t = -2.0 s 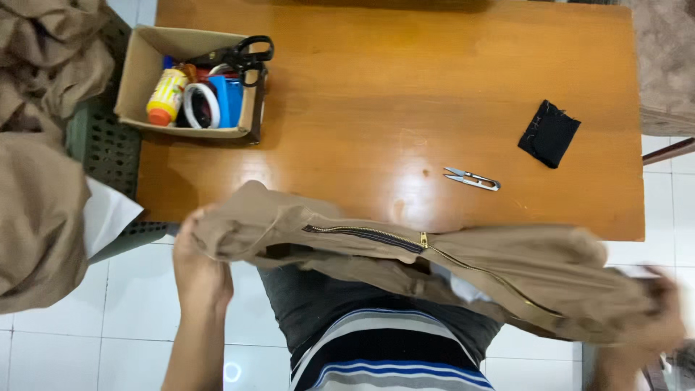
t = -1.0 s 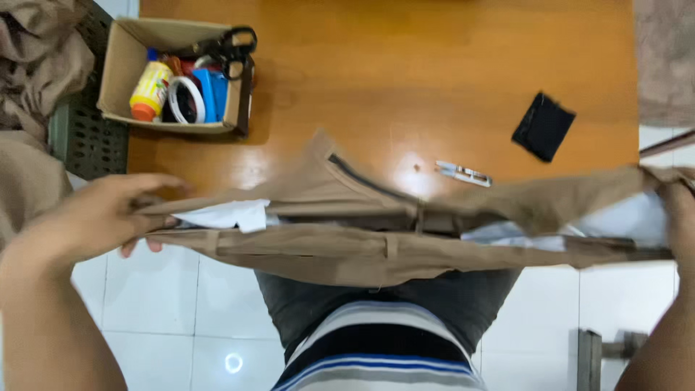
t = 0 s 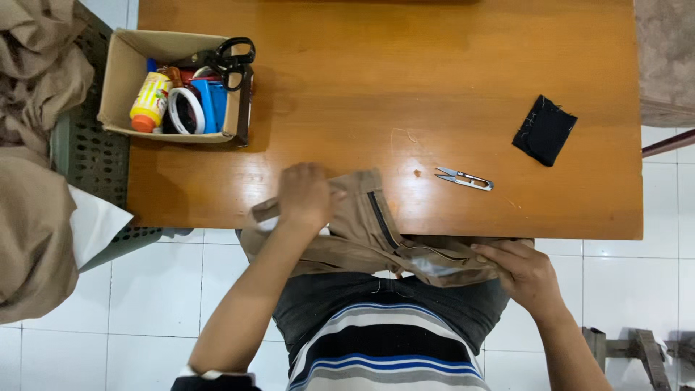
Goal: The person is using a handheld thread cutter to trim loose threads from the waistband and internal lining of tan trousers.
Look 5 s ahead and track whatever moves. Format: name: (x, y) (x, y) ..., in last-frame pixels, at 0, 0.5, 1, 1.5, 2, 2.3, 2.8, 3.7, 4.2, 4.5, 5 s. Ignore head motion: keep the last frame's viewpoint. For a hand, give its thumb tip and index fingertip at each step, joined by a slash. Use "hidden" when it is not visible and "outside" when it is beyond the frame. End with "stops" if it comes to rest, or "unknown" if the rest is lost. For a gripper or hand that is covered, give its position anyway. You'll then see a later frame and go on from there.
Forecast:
tan trousers: (375, 241) (389, 256) (402, 272) (405, 270) (399, 266) (402, 267) (390, 277) (406, 268) stops
metal thread snips: (465, 179) (465, 179) (465, 179) (465, 179) (465, 179) (465, 179) (458, 185) (416, 321) (412, 310) stops
left hand: (339, 192)/(315, 165) (389, 205)/(391, 208) (400, 297)/(399, 314) (408, 302)/(404, 321) (406, 307)/(402, 326) (404, 318)/(410, 326) (381, 315)/(395, 316) (389, 297)/(397, 304) (387, 299)/(399, 296) stops
right hand: (491, 256)/(475, 245) (442, 280)/(437, 279) (446, 346)/(453, 342) (421, 301)/(418, 294) (410, 284)/(410, 262) (436, 262)/(425, 241) (453, 190)/(460, 181) (404, 327)/(418, 299) (407, 318)/(417, 296) stops

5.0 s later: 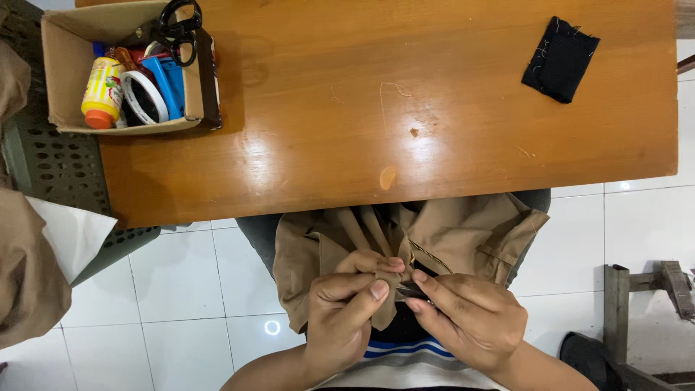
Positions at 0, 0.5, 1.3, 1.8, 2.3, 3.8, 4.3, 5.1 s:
metal thread snips: (417, 292) (461, 274) (457, 282) (428, 297) (414, 291) (412, 293) (409, 289) (441, 263)
left hand: (384, 284)/(397, 279) (390, 306)/(402, 322) (399, 282)/(392, 303) (387, 278)/(396, 288) (388, 279)/(388, 304) (380, 279)/(396, 292) (382, 277)/(404, 285) (392, 272)/(396, 292)
right hand: (412, 299)/(421, 277) (439, 293)/(414, 257) (419, 282)/(439, 299) (421, 305)/(419, 271) (417, 304)/(413, 273) (416, 298)/(408, 272) (412, 295)/(407, 272) (415, 266)/(415, 274)

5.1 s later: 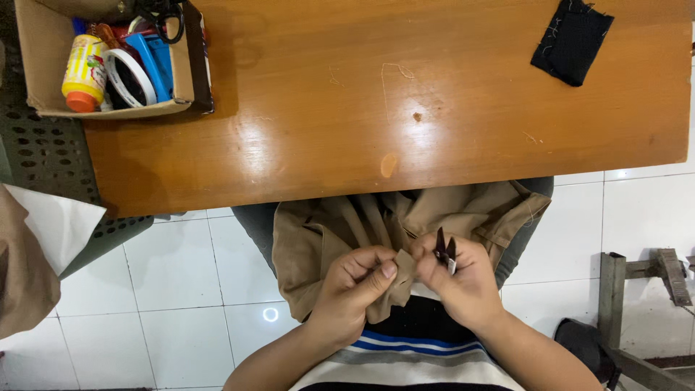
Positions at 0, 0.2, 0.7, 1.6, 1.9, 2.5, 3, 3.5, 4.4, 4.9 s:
metal thread snips: (446, 254) (459, 242) (463, 258) (446, 341) (422, 362) (461, 342) (432, 325) (448, 351) (472, 301) (417, 290)
left hand: (395, 263)/(398, 284) (405, 275)/(404, 261) (410, 283)/(400, 273) (386, 262)/(387, 233) (397, 268)/(402, 264) (383, 264)/(387, 272) (368, 273)/(366, 279) (397, 293)/(400, 274) (386, 280)/(391, 271) (390, 275)/(382, 268)
right hand: (418, 257)/(418, 265) (433, 242)/(437, 257) (414, 264)/(431, 268) (411, 281)/(436, 300) (394, 300)/(416, 317) (415, 281)/(445, 307) (385, 282)/(407, 297) (410, 291)/(424, 303) (421, 297)/(455, 297) (408, 296)/(404, 275)

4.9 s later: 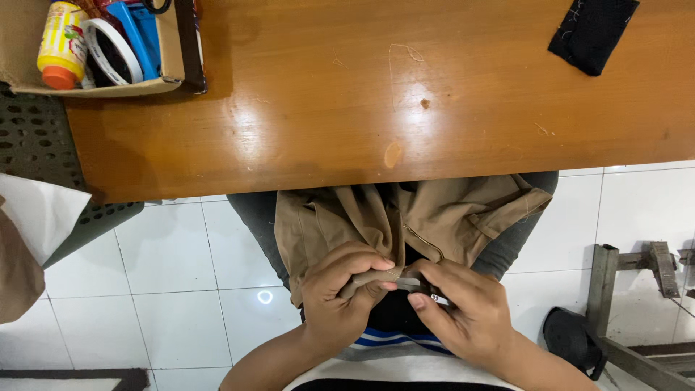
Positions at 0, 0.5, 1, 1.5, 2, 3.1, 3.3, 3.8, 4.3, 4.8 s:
metal thread snips: (424, 290) (416, 284) (413, 279) (417, 281) (410, 284) (423, 282) (417, 279) (413, 283) stops
left hand: (396, 275)/(388, 268) (400, 280)/(389, 268) (400, 278)/(389, 266) (390, 276)/(388, 264) (387, 268)/(390, 272) (382, 257)/(344, 290) (383, 253)/(365, 284) (387, 250)/(340, 287) stops
right hand: (414, 296)/(410, 274) (412, 287)/(410, 273) (412, 286)/(409, 271) (412, 286)/(412, 271) (405, 286)/(414, 274) (413, 281)/(415, 269) (407, 279)/(414, 268) (419, 285)/(422, 272) stops

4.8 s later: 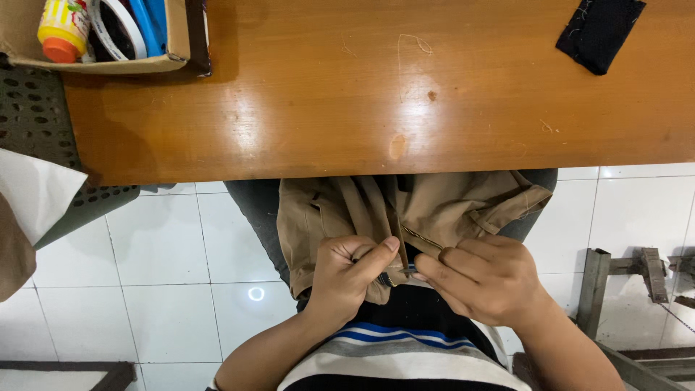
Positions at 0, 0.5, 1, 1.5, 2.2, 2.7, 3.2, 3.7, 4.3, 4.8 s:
metal thread snips: (413, 270) (413, 270) (423, 265) (422, 264) (469, 240) (470, 242) (470, 323) (434, 331) (460, 280) (422, 268)
left hand: (396, 241)/(349, 271) (400, 243)/(350, 270) (405, 244)/(354, 272) (403, 243)/(353, 271) (409, 261)/(410, 252) (402, 252)/(406, 257) (388, 251)/(390, 273) (396, 263)/(421, 253) (413, 262)/(421, 252) (410, 260)/(423, 250)
right hand: (424, 268)/(425, 259) (424, 270)/(421, 261) (435, 265)/(426, 261) (421, 272)/(421, 265) (442, 235)/(450, 259) (444, 235)/(447, 258) (433, 271)/(447, 286) (418, 271)/(427, 287) (450, 298)/(438, 253) (427, 279)/(427, 255)

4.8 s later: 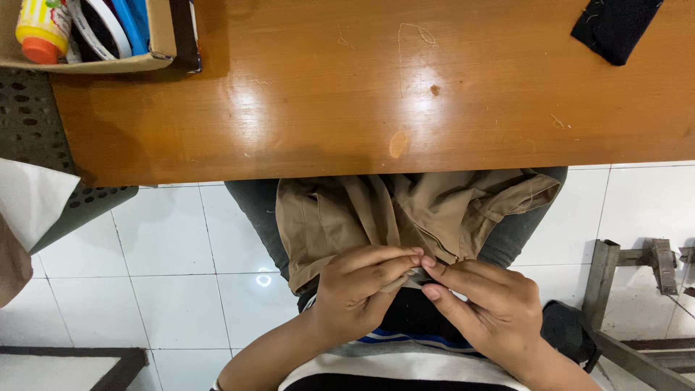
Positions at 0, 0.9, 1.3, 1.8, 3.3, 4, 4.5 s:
metal thread snips: (421, 278) (463, 286) (449, 285) (421, 287) (445, 283) (452, 254) (460, 245)
left hand: (408, 272)/(421, 262) (405, 272)/(418, 263) (385, 274)/(407, 271) (400, 278)/(395, 288) (393, 253)/(398, 249) (392, 251)/(399, 256) (381, 237)/(387, 246)
right hand: (427, 289)/(426, 265) (438, 288)/(437, 268) (432, 301)/(430, 271) (424, 298)/(424, 281) (398, 296)/(402, 256) (416, 266)/(436, 260) (431, 242)/(432, 257)

